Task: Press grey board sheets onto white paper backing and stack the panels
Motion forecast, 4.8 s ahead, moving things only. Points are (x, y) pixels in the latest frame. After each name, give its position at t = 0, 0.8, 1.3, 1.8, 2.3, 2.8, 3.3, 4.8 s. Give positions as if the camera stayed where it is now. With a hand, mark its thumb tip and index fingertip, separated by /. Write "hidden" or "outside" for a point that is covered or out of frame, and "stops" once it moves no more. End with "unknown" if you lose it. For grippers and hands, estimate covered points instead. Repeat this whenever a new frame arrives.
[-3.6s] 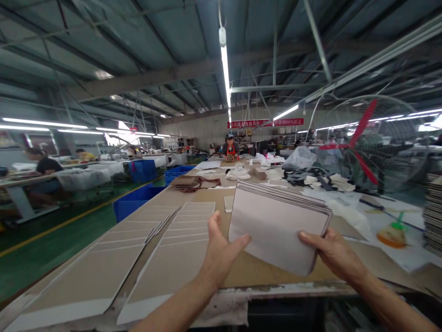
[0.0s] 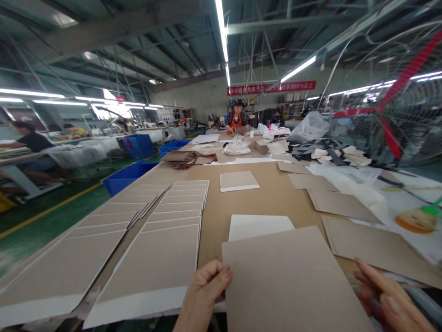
grey board sheet: (287, 288) (272, 260) (275, 229) (273, 227) (268, 252) (266, 243) (264, 237) (264, 243)
left hand: (231, 267)/(226, 288) (235, 238)/(235, 230) (236, 221)/(238, 213) unknown

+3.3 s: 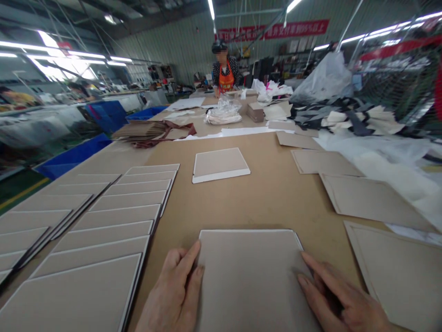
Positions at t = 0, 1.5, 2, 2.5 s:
grey board sheet: (251, 281) (251, 288) (256, 290) (256, 281)
left hand: (197, 266)/(200, 244) (197, 268)/(199, 242) outside/(243, 294) outside/(239, 294)
right hand: (305, 282)/(301, 258) (302, 285)/(282, 260) (298, 284)/(272, 266) (287, 236)/(287, 230)

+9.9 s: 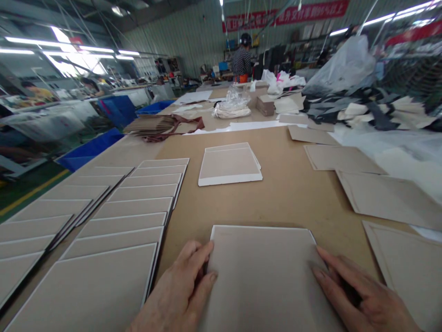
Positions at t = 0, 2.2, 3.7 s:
left hand: (211, 271)/(219, 250) (207, 273)/(215, 251) outside/(247, 285)

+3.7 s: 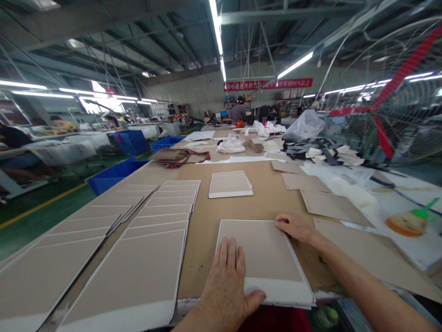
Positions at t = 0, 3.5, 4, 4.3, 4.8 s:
grey board sheet: (257, 248) (230, 187) stops
grey board sheet: hidden hidden hidden (263, 304) (259, 277)

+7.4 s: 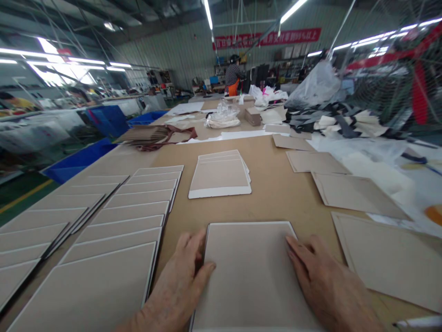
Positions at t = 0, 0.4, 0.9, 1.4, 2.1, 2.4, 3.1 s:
grey board sheet: (251, 275) (256, 268) (258, 268) (259, 268) (258, 271) (255, 273) (253, 271)
left hand: (206, 260)/(211, 236) outside/(240, 273) outside/(240, 272) outside/(241, 271) outside/(245, 274) outside/(277, 327) outside
right hand: (294, 256)/(282, 240) (296, 260)/(275, 244) (286, 228)/(283, 227) (286, 228)/(283, 227) (327, 312)/(311, 281) (328, 331)/(308, 311) (324, 321)/(312, 324)

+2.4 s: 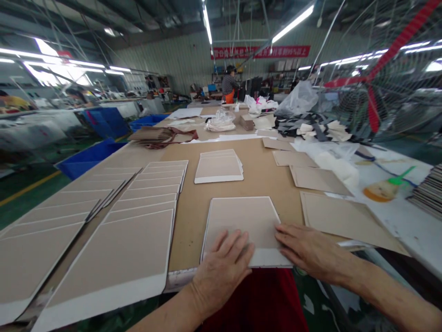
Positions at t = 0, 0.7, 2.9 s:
grey board sheet: (243, 222) (242, 222) (236, 250)
left hand: (252, 271)/(255, 248) (250, 269)/(253, 255) (185, 224)/(183, 236)
right hand: (285, 248)/(275, 242) (284, 245)/(277, 247) (329, 239)/(309, 226)

